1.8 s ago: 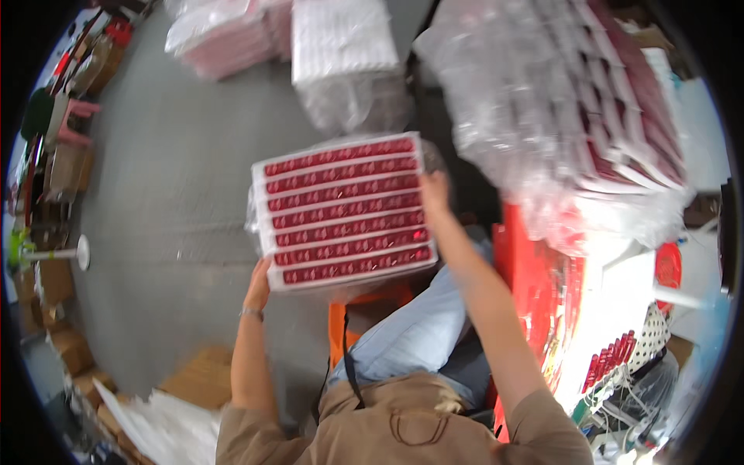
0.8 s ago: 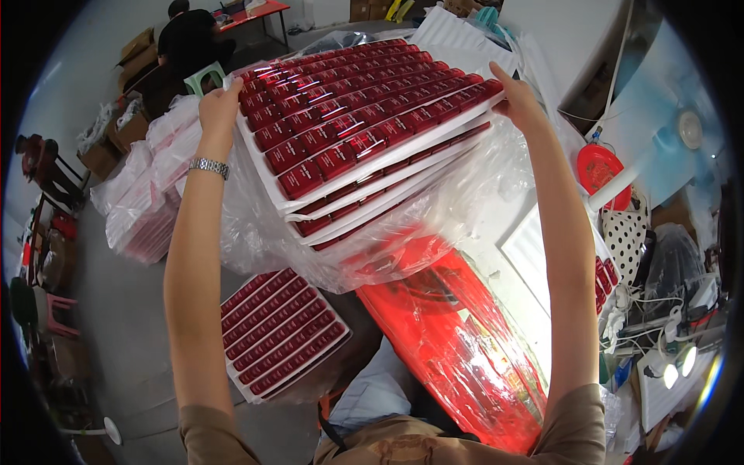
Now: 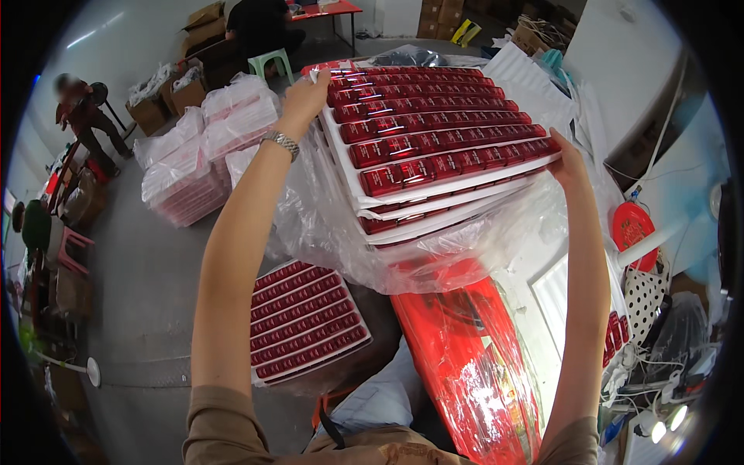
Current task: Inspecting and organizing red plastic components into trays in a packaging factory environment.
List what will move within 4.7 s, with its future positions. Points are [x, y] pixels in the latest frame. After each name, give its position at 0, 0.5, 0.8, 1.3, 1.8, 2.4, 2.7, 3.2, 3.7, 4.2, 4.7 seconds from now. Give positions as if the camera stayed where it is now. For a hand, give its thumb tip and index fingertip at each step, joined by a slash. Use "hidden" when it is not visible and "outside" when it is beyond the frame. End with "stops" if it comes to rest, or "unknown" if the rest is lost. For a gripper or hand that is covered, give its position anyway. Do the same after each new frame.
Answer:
white tray of red caps: [432, 126] [461, 139] [527, 253] [511, 394] [512, 387] stops
handful of red caps: hidden hidden hidden hidden hidden [568, 400] [571, 417] [555, 406] [557, 406] [548, 421] [560, 426]
left hand: [329, 70]/[318, 84] [366, 40]/[360, 38] [464, 102]/[457, 90] [521, 300]/[526, 282] [549, 327]/[560, 306] [566, 404]/[570, 399] [565, 423]/[569, 419] [551, 411]/[562, 404] [553, 409]/[564, 405] [542, 440]/[555, 428] [555, 440]/[566, 428]
right hand: [549, 131]/[540, 130] [598, 134]/[593, 139] [636, 305]/[630, 298] outside [596, 437]/[598, 438] [595, 433]/[594, 429] [599, 438]/[594, 439] [587, 448]/[595, 446] [586, 448]/[588, 447] [575, 451]/[583, 447] [585, 446]/[592, 443]

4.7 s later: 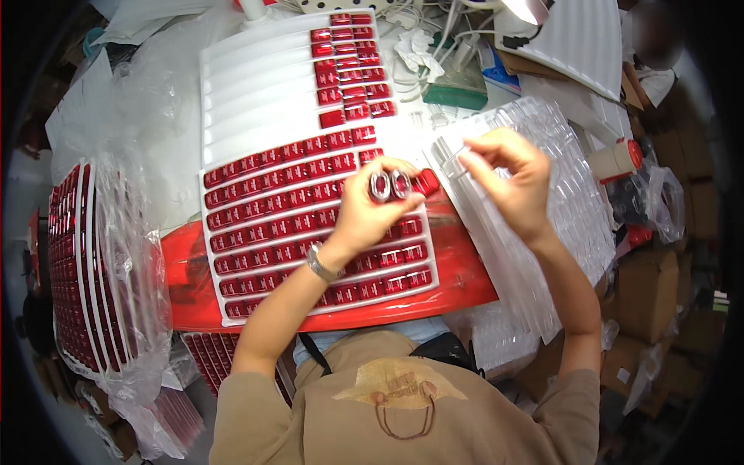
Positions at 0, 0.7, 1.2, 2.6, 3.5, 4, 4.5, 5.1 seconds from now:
handful of red caps: [400, 184] [303, 99] [313, 102] [307, 105] stops
handful of red caps: hidden hidden hidden hidden [434, 233] [412, 226] [406, 268] [412, 257]
left hand: [422, 198]/[411, 175] [311, 128]/[307, 96] [324, 85]/[304, 91] [373, 107]/[369, 89] [452, 247]/[452, 219] [401, 237]/[411, 217] [423, 292]/[431, 247] [431, 270]/[423, 244]
right hand: [462, 159]/[466, 145] [474, 189]/[465, 180] [517, 149]/[509, 141] [518, 156]/[514, 137] [447, 229]/[441, 210] [471, 134]/[475, 127] [442, 179]/[457, 155] [450, 237]/[457, 239]

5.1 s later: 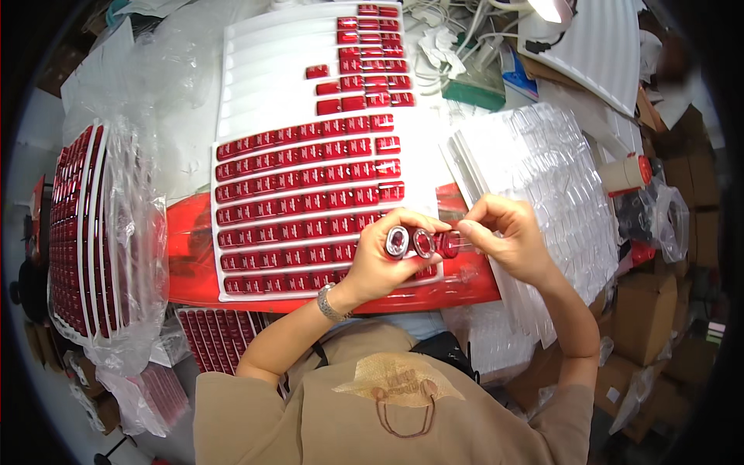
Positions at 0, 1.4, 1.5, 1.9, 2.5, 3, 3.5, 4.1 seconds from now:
handful of red caps: [421, 242] [316, 28] [316, 28] [330, 27] [330, 27] [330, 27] hidden hidden
glossy red cap: [428, 271] [428, 271] [428, 271] [428, 271] [428, 270] [432, 218] [306, 164] [274, 220]
left hand: [437, 259]/[431, 232] [320, 31]/[312, 11] [308, 29]/[292, 19] [316, 54]/[290, 54] [422, 286]/[430, 264] [434, 229]/[435, 201] [311, 172]/[311, 163] [295, 228]/[284, 203]
right hand: [459, 227]/[465, 230] [514, 204]/[508, 199] [544, 194]/[538, 189] [537, 188]/[543, 173] [535, 177]/[539, 177] [478, 209]/[476, 200] [453, 268]/[459, 249] [501, 151]/[505, 136]

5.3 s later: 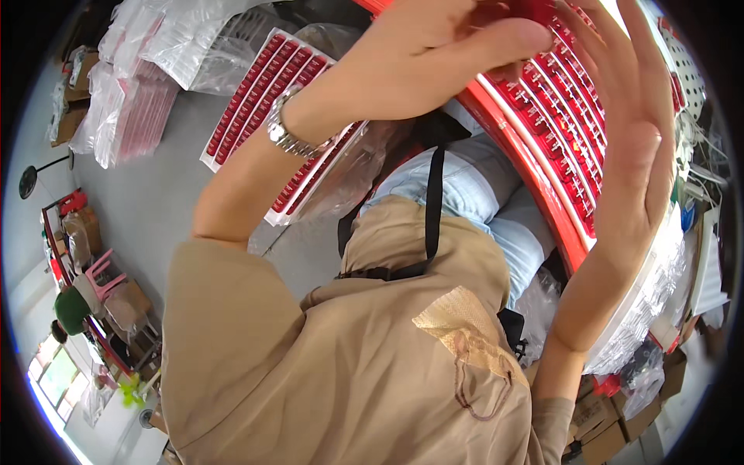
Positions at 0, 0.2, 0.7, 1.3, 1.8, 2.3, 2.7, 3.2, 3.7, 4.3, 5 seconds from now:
glossy red cap: [525, 12] [542, 78] [548, 135] hidden [637, 93] [655, 61] [663, 56] stops
glossy red cap: hidden hidden hidden hidden hidden hidden hidden [662, 149] [648, 31] [666, 63] [666, 63]
glossy red cap: hidden hidden hidden hidden hidden hidden hidden hidden [647, 118] [653, 154] [640, 145]
left hand: [542, 56]/outside [487, 106]/[519, 59] [379, 176]/[383, 171] [375, 164]/[371, 163] [367, 154]/[360, 155] [330, 30]/[322, 11] [665, 130]/[686, 112] [650, 146]/[655, 139] [642, 34]/[640, 26] [634, 154]/[642, 147] [632, 157]/[639, 148]
right hand: [639, 99]/[616, 8] [549, 83]/[506, 59] [567, 126]/[540, 112] unknown

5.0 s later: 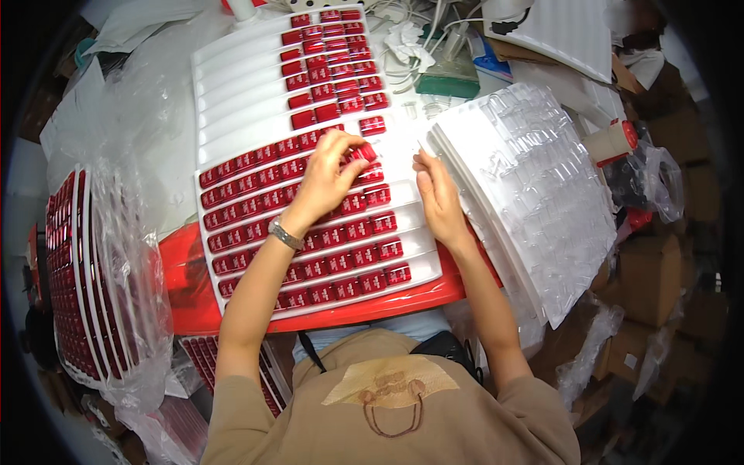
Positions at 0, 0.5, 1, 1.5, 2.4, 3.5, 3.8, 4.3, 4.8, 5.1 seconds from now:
glossy red cap: [363, 153] [374, 142] stops
glossy red cap: hidden hidden [369, 171] [371, 168] [373, 189] [387, 167] stops
glossy red cap: hidden hidden hidden hidden hidden hidden hidden [356, 203] [373, 212] [349, 193]
left hand: [367, 163]/[363, 145] [375, 147]/[373, 130] [356, 145]/[351, 128] [369, 176]/[365, 156] [370, 196]/[359, 170] [390, 203]/[380, 184] [364, 197]/[356, 177] [353, 215]/[351, 195] [366, 227]/[366, 203] [347, 206]/[342, 186]
right hand: [413, 173]/[417, 151] [440, 142]/[438, 130] [492, 159]/[506, 147] [441, 142]/[446, 142] [389, 177]/[391, 169] [463, 210]/[475, 186] [525, 209]/[529, 194] [403, 168]/[401, 172] [382, 187]/[379, 180] [450, 187]/[453, 164]

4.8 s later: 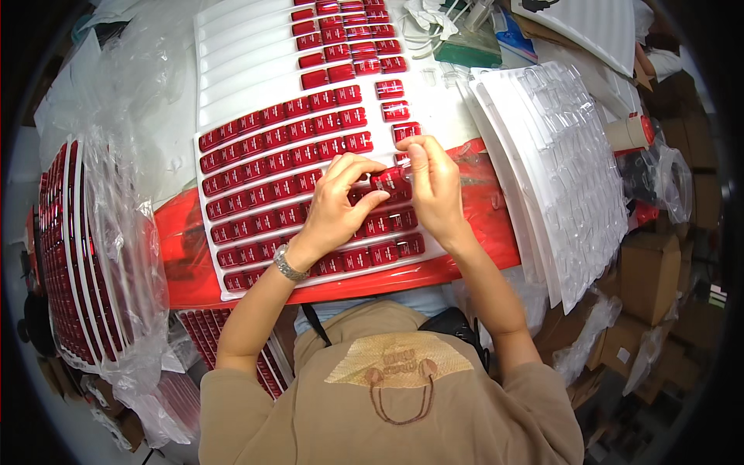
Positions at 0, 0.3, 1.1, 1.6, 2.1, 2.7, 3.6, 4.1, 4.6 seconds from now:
glossy red cap: [389, 179] [364, 158] [378, 166] stops
glossy red cap: hidden hidden [354, 117] [354, 117] [362, 116] [372, 119] stops
glossy red cap: hidden hidden [346, 95] [346, 95] [346, 95] [357, 94] [373, 93] stops
glossy red cap: hidden hidden hidden hidden hidden hidden hidden [325, 102] [352, 137]
left hand: [380, 195]/[382, 170] [360, 172]/[356, 151] [354, 151]/[351, 135] [363, 140]/[360, 132] [359, 127]/[351, 108] [366, 123]/[360, 108] [372, 98]/[365, 84] [326, 109]/[322, 92] [350, 152]/[349, 126]
right hand: [401, 154]/[397, 146] [469, 159]/[473, 136] [413, 132]/[412, 123] [441, 110]/[434, 91] [410, 98]/[407, 85] [390, 141]/[401, 126] [487, 198]/[486, 176] [493, 171]/[487, 158] [446, 131]/[442, 126]

